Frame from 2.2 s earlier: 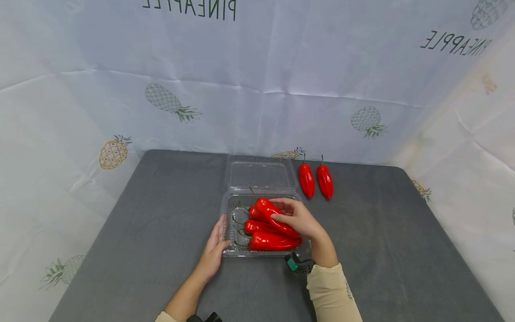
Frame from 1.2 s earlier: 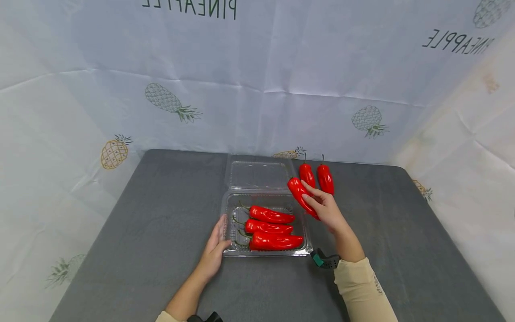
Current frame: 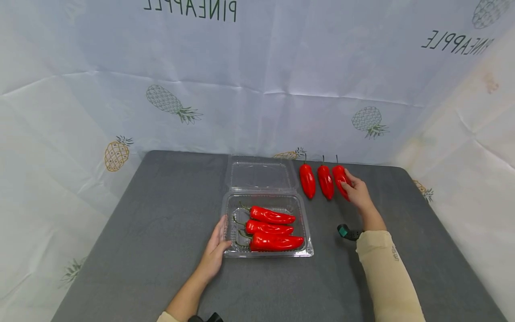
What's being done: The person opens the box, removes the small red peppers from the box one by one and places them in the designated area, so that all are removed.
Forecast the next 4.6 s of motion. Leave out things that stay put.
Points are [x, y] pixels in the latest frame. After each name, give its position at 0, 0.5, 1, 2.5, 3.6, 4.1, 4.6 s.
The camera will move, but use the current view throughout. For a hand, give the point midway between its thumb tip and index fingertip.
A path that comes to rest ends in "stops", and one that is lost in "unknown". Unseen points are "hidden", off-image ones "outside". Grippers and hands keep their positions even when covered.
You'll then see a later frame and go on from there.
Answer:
right hand: [346, 175] [351, 173] [349, 175] [350, 175] [336, 184] [321, 197] [295, 216]

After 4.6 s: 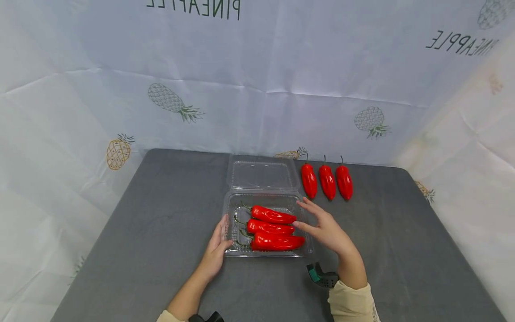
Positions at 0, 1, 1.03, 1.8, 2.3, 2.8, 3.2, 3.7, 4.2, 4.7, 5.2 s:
red pepper: [275, 241] [273, 240] [273, 240] [277, 236] [281, 223] [289, 216] [302, 211] [323, 205] [343, 193] [357, 185] [365, 176]
right hand: [297, 216] [273, 243] [273, 243] [273, 237] [278, 224] [288, 216] [302, 210] [327, 202] [348, 190] [363, 181] [372, 172]

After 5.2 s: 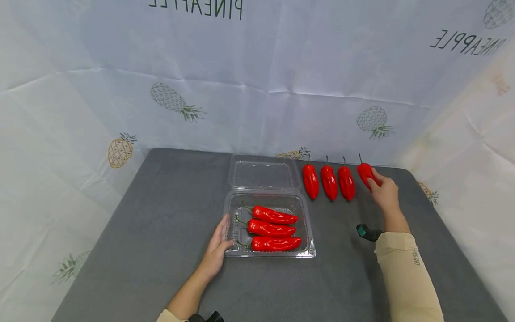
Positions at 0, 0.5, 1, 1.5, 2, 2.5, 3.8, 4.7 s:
right hand: [375, 173] [375, 172] [372, 178] [370, 181] [368, 180] [375, 177] [328, 199] [281, 231]

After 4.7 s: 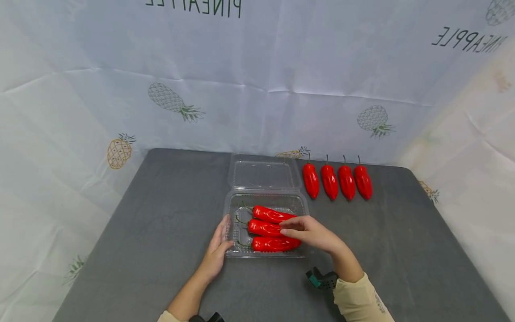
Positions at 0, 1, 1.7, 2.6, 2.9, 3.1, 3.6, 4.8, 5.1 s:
red pepper: [275, 244] [274, 246] [270, 245] [265, 245] [269, 243] [277, 238] [299, 230] [325, 218] [323, 220]
right hand: [282, 232] [269, 246] [265, 246] [259, 244] [265, 241] [274, 235] [299, 225] [328, 215] [326, 218]

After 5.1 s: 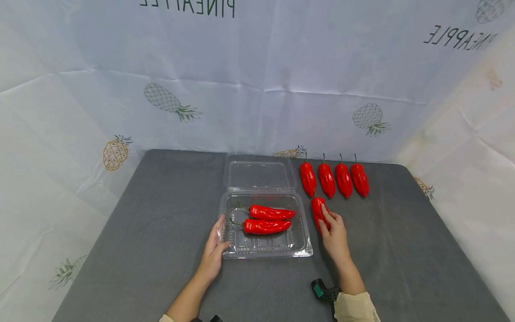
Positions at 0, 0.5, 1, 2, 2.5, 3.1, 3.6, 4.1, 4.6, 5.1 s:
right hand: [323, 216] [322, 218] [325, 226] [323, 225] [328, 222] [312, 208] [289, 203] [259, 214] [255, 224] [258, 232]

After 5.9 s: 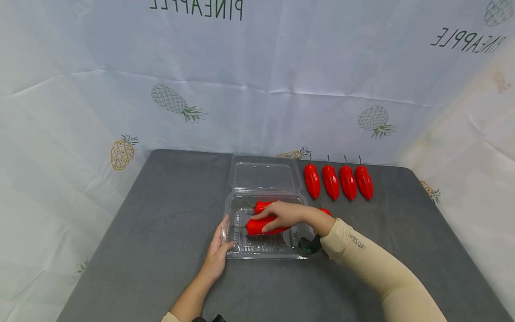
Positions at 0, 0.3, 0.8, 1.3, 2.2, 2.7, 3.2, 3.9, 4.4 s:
red pepper: [267, 227] [276, 220] [291, 216] [307, 211] [343, 217] [348, 221] [345, 226] stops
right hand: [257, 228] [267, 222] [283, 214] [304, 204] [351, 206] [356, 210] [351, 218] stops

